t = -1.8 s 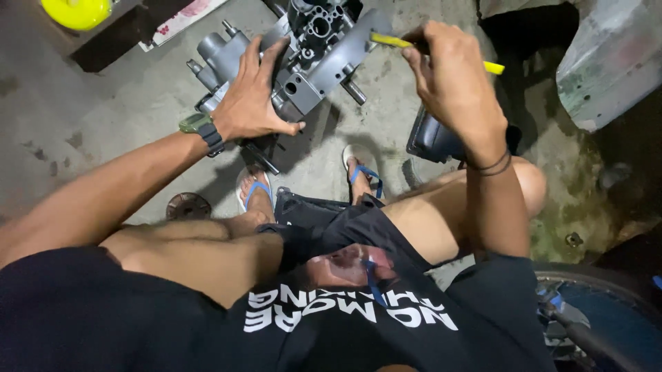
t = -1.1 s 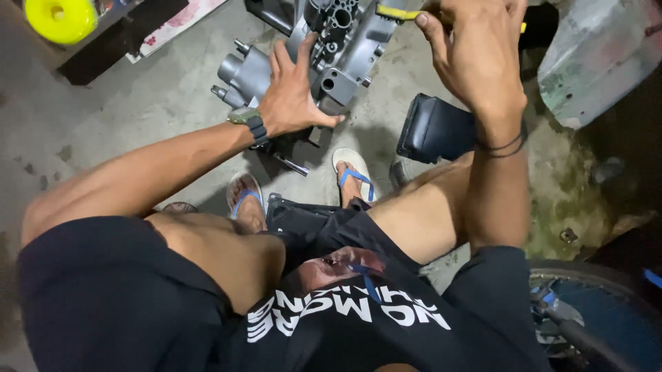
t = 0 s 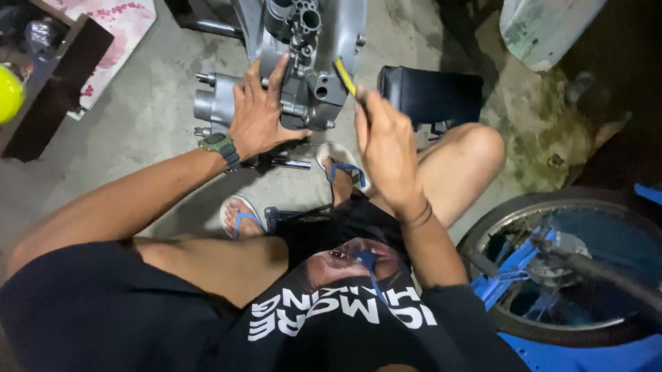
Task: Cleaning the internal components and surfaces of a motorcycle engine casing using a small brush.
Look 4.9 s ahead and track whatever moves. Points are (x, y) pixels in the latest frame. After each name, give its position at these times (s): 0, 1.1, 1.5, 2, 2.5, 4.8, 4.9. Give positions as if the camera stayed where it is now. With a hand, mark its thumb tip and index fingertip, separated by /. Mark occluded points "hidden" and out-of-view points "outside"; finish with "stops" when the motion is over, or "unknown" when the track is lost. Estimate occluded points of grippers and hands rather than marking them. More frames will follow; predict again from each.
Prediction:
yellow-handled small brush: (349, 82) (353, 83) (342, 78) (350, 70) (316, 110) (325, 44) (331, 39)
silver motorcycle engine casing: (295, 72) (289, 76) (286, 84) (280, 89) (273, 84) stops
left hand: (309, 135)/(284, 56) (268, 135)/(239, 67) (257, 147)/(243, 75) (256, 145)/(238, 76) (248, 145)/(229, 80) (248, 149)/(228, 84) (248, 150)/(228, 85)
right hand: (358, 109)/(360, 98) (368, 105)/(370, 96) (364, 90)/(370, 88) (362, 64)/(374, 56) (320, 97)/(332, 80) (318, 36)/(339, 20) (319, 40)/(333, 26)

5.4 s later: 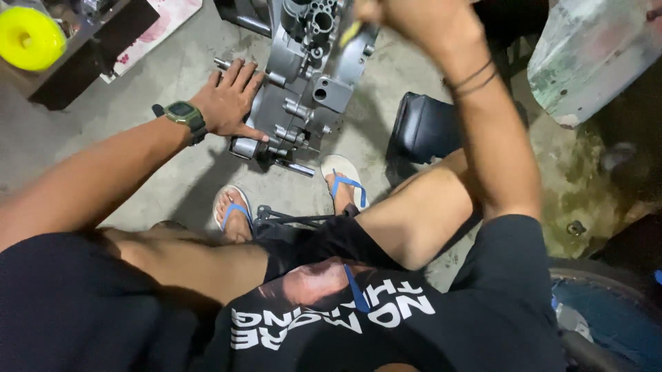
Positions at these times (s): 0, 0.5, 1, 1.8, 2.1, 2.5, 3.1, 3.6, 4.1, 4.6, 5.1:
yellow-handled small brush: (352, 32) (341, 61) (372, 8) (356, 42) (377, 16) (353, 47) (368, 28) (366, 27) outside outside outside
silver motorcycle engine casing: (300, 74) (300, 78) (299, 76) (298, 73) (299, 75) (298, 78) (298, 75) (298, 73) (288, 70) (298, 67) (269, 78)
left hand: (265, 137)/(258, 70) (265, 138)/(260, 73) (264, 136)/(258, 70) (265, 138)/(258, 72) (265, 138)/(258, 74) (263, 145)/(259, 81) (262, 145)/(257, 80) (265, 143)/(260, 80) (306, 166)/(265, 106) (320, 135)/(286, 96) (288, 151)/(254, 104)
right hand: (357, 27)/(368, 24) (360, 23)/(371, 21) (357, 34)/(369, 23) (366, 9)/(381, 3) (369, 17)/(386, 4) (358, 22)/(373, 11) (368, 8)/outside outside outside/(363, 7) outside outside/(317, 28)

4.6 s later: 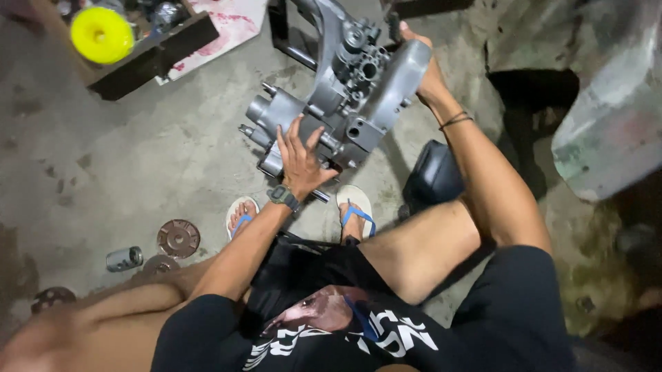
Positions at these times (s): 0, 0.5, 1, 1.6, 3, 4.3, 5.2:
yellow-handled small brush: (395, 26) (382, 39) (384, 57) (392, 97) (340, 136) (360, 119) (351, 131)
silver motorcycle engine casing: (339, 103) (311, 109) (280, 108) (281, 106) (275, 107) (278, 110) (272, 112)
left hand: (346, 168)/(322, 126) (313, 176)/(291, 128) (264, 167)/(251, 118) (222, 164)/(234, 102) (221, 165)/(232, 94) (225, 167)/(234, 95) (225, 169)/(231, 96)
right hand: (403, 32)/(398, 49) (386, 54)/(366, 73) (385, 70)/(375, 67) (408, 126)/(409, 119) (372, 167)/(373, 166) (389, 140)/(387, 138) (381, 156)/(381, 148)

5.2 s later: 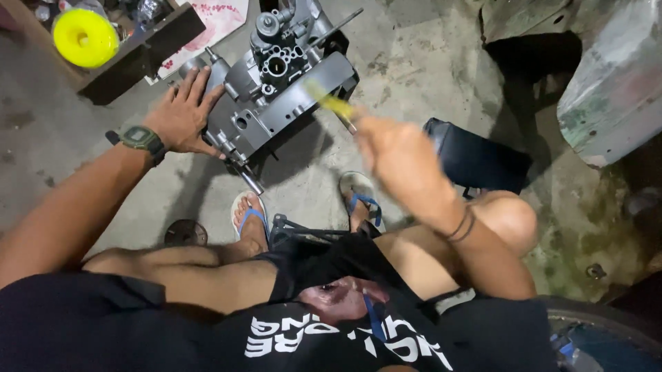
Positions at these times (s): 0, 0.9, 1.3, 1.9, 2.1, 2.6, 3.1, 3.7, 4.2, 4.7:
yellow-handled small brush: (335, 104) (327, 108) (365, 82) (365, 82) (327, 107) (340, 102) (354, 87) (355, 87) (326, 110) (363, 79)
right hand: (368, 127)/(368, 120) (364, 133)/(366, 121) (380, 118)/(384, 107) (381, 119)/(383, 113) (365, 136)/(364, 119) (366, 135)/(363, 112) (372, 117)/(376, 102) (372, 119)/(375, 116) (356, 133)/(356, 129) (377, 121)/(373, 114)

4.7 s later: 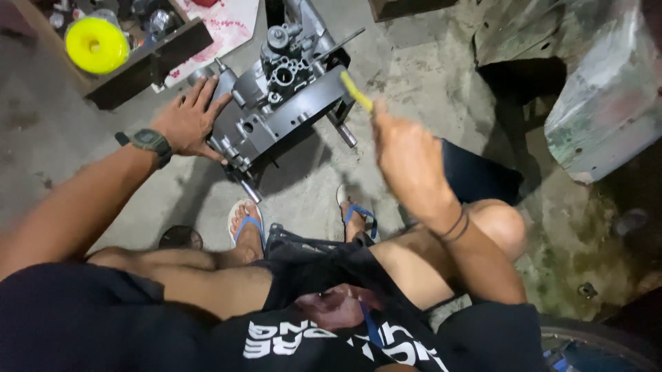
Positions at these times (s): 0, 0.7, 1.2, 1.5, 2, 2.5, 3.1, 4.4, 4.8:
yellow-handled small brush: (359, 95) (326, 125) (359, 89) (357, 93) (325, 120) (345, 104) (330, 118) (346, 111) (346, 96)
right hand: (372, 135)/(369, 128) (353, 148)/(353, 145) (375, 128)/(371, 121) (372, 129)/(367, 121) (356, 144)/(354, 148) (358, 140)/(361, 146) (343, 143)/(347, 147) (364, 137)/(368, 129) (369, 103)/(361, 95)

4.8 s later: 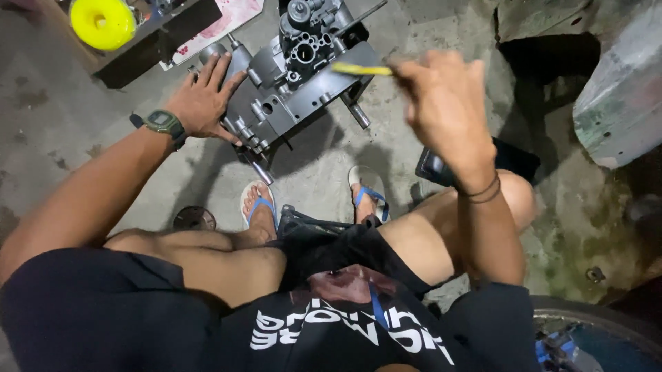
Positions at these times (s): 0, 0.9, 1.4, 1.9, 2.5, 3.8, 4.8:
yellow-handled small brush: (372, 70) (346, 55) (320, 97) (355, 68) (357, 92) (325, 89) (323, 96)
right hand: (397, 78)/(389, 69) (368, 34)/(383, 38) (348, 53)/(360, 59) (371, 43)/(385, 51) (382, 76)/(398, 84) (354, 56)/(361, 63) (339, 61)/(352, 58)

